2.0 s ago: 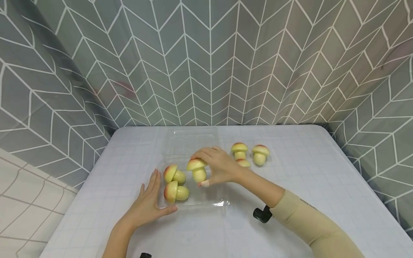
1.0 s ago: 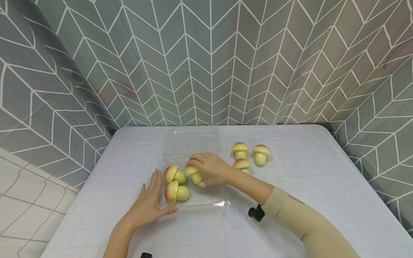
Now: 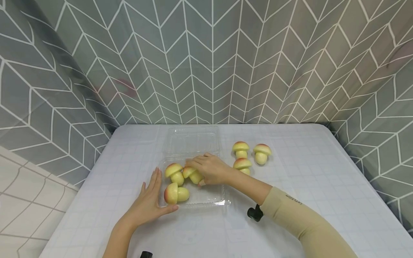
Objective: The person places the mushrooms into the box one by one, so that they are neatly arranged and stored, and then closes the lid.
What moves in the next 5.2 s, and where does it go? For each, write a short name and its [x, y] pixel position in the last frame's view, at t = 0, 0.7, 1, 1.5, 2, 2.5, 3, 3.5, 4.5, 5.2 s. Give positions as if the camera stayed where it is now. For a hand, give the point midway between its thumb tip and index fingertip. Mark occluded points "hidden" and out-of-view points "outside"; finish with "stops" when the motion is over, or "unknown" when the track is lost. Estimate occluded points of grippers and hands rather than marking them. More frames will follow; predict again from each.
right hand: [191, 177] [193, 174] [197, 171] [205, 166] [213, 165] [220, 166] [229, 165] [237, 165] [242, 171] [241, 174]

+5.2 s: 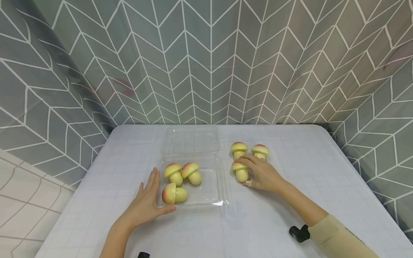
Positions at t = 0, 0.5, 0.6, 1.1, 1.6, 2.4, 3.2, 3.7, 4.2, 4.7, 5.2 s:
yellow toy mushroom: [241, 170] [242, 169] [242, 167] [239, 159] [227, 160] [208, 172] [194, 184] [192, 186] [192, 190] stops
right hand: [239, 174] [241, 172] [241, 169] [239, 161] [227, 161] [207, 174] [194, 186] [192, 187] [191, 195] [195, 190] [199, 184]

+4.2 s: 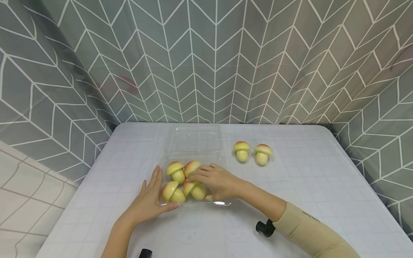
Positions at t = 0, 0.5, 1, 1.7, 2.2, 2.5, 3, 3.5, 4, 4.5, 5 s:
right hand: [193, 193] [197, 189] [202, 183] [220, 168] [239, 161] [248, 159] [256, 156] [258, 155] [259, 156] [261, 159] [255, 153]

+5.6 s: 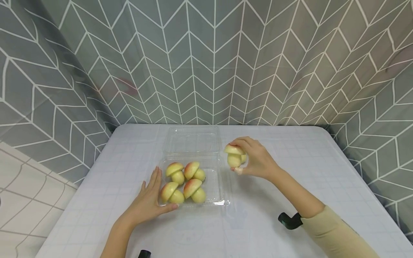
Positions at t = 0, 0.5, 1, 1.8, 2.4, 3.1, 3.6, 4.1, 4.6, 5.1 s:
yellow toy mushroom: [234, 156] [223, 159] [215, 165] [208, 172] stops
right hand: [231, 158] [219, 162] [211, 168] [207, 174] [207, 173] [217, 165] [232, 158] [241, 154] stops

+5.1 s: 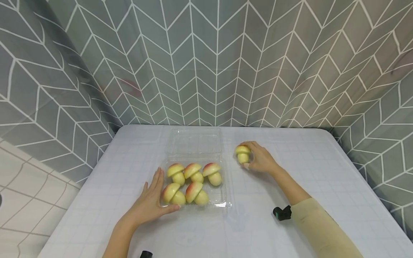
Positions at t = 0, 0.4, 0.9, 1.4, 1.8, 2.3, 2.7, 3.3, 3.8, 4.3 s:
yellow toy mushroom: [243, 153] [243, 156] [241, 152] [231, 154] [224, 159] [215, 172] [213, 181] [214, 188] stops
right hand: [241, 156] [242, 157] [239, 154] [230, 156] [222, 162] [214, 175] [210, 185] [212, 190] [213, 188] [214, 182]

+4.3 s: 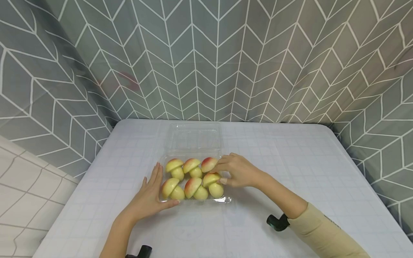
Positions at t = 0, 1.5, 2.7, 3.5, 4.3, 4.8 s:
clear plastic clamshell box: [195, 164] [195, 164] [194, 160] [192, 174] stops
right hand: [214, 179] [222, 154] [228, 122] [228, 166] [226, 182] [225, 186]

